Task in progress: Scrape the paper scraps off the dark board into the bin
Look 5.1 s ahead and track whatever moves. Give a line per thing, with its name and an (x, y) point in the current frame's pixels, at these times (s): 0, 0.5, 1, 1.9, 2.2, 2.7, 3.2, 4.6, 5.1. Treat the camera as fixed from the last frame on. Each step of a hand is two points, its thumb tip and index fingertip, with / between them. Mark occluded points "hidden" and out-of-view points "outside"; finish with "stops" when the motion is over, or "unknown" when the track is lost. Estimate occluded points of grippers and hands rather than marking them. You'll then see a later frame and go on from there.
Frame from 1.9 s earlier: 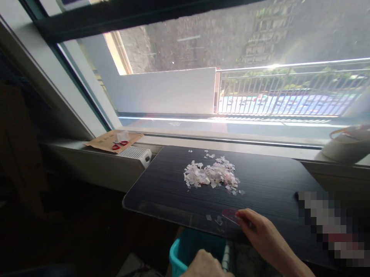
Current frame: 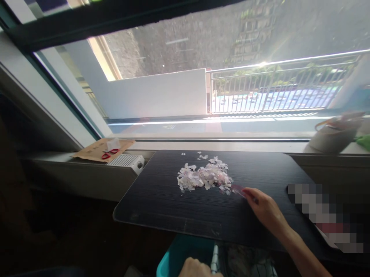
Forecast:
pink transparent plastic protractor: (239, 190) (233, 201) (239, 208) (236, 228) (243, 236) (235, 215) (236, 209) (231, 208) (223, 216)
teal plastic bin: hidden hidden hidden (179, 265) (179, 265) (201, 263) (208, 264) stops
white fabric bin with black line pattern: hidden hidden hidden (242, 275) (244, 274) (265, 274) (272, 276) stops
right hand: (246, 194)/(241, 192) (243, 202)/(237, 201) (245, 212)/(240, 213) (247, 230)/(242, 236) (252, 234)/(250, 243) (242, 215)/(239, 217) (241, 214)/(237, 214) (236, 211)/(231, 211) (231, 218)/(226, 222)

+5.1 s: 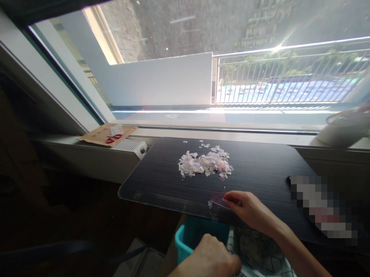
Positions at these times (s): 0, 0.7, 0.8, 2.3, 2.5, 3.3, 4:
pink transparent plastic protractor: (220, 200) (223, 212) (222, 216) (213, 186) (216, 188) (223, 191) (240, 220)
teal plastic bin: (202, 241) (200, 240) (200, 241) hidden (181, 238) (177, 238) (167, 241)
white fabric bin with black line pattern: (260, 252) (256, 254) (256, 255) hidden (234, 243) (231, 244) (222, 246)
right hand: (228, 202)/(223, 205) (231, 216)/(227, 221) (233, 217)/(228, 222) (219, 188)/(214, 191) (223, 189)/(218, 191) (231, 193)/(225, 195) (250, 222)/(248, 230)

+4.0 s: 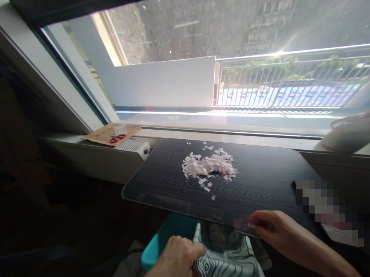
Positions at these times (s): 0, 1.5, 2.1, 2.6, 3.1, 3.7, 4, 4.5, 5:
pink transparent plastic protractor: (245, 224) (216, 210) (219, 196) (217, 191) (224, 194) (229, 194) (234, 195) (245, 198) (241, 197)
teal plastic bin: (171, 243) (191, 243) (190, 243) (184, 250) (184, 250) (184, 245) stops
white fabric bin with black line pattern: (227, 250) (248, 252) (246, 252) (237, 251) (238, 252) (239, 248) stops
left hand: (196, 267)/(197, 269) outside/(219, 273) outside/(217, 270) outside/(212, 270) outside outside/(214, 275) outside/(212, 275) (211, 276)/(211, 275) outside
right hand: (256, 226)/(254, 235) (227, 212)/(221, 215) (225, 199)/(220, 200) (224, 193)/(219, 194) (233, 196)/(227, 199) (237, 194)/(232, 196) (233, 191)/(228, 186) (215, 196)/(213, 200) (218, 187)/(213, 190)

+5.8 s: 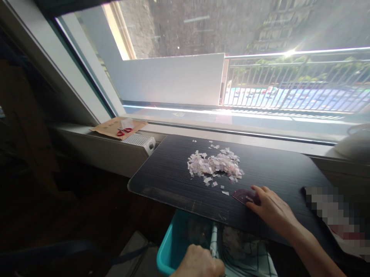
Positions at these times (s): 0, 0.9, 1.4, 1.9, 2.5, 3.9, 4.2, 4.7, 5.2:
pink transparent plastic protractor: (245, 197) (231, 205) (234, 226) (227, 195) (220, 187) (207, 214) (221, 193) (215, 187) (210, 193)
teal plastic bin: (186, 242) (176, 240) (172, 240) (188, 241) (189, 241) (190, 245) (182, 243) (179, 240) (179, 241)
white fabric bin with black line pattern: (242, 251) (231, 248) (227, 249) (244, 251) (245, 251) (243, 259) (239, 251) (234, 247) (234, 247)
left hand: outside outside/(203, 273) (199, 275)/(199, 270) outside outside outside outside outside outside/(210, 276)
right hand: (251, 201)/(250, 192) (237, 206)/(230, 207) (242, 223)/(235, 227) (232, 193)/(225, 194) (225, 188)/(218, 189) (215, 212)/(208, 215) (226, 193)/(220, 193) (221, 186)/(214, 187) (217, 190)/(212, 194)

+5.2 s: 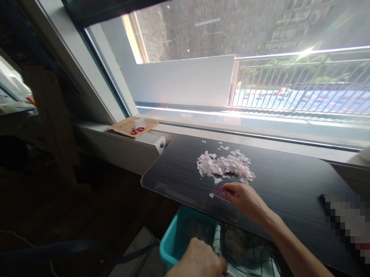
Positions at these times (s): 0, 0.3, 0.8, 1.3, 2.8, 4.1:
pink transparent plastic protractor: (221, 193) (218, 197) (209, 207) (218, 201) (210, 199) (237, 185)
teal plastic bin: (189, 237) (189, 238) (190, 237) (190, 238) (189, 236) (175, 234)
white fabric bin with black line pattern: (245, 249) (244, 250) (244, 250) (246, 251) (244, 249) (231, 247)
left hand: outside/(220, 276) outside (217, 276)/(218, 276) outside outside (198, 274)/(200, 273)
right hand: (228, 190)/(222, 195) (225, 195)/(219, 198) (217, 203)/(209, 205) (224, 199)/(217, 198) (218, 196)/(212, 195) (242, 185)/(236, 185)

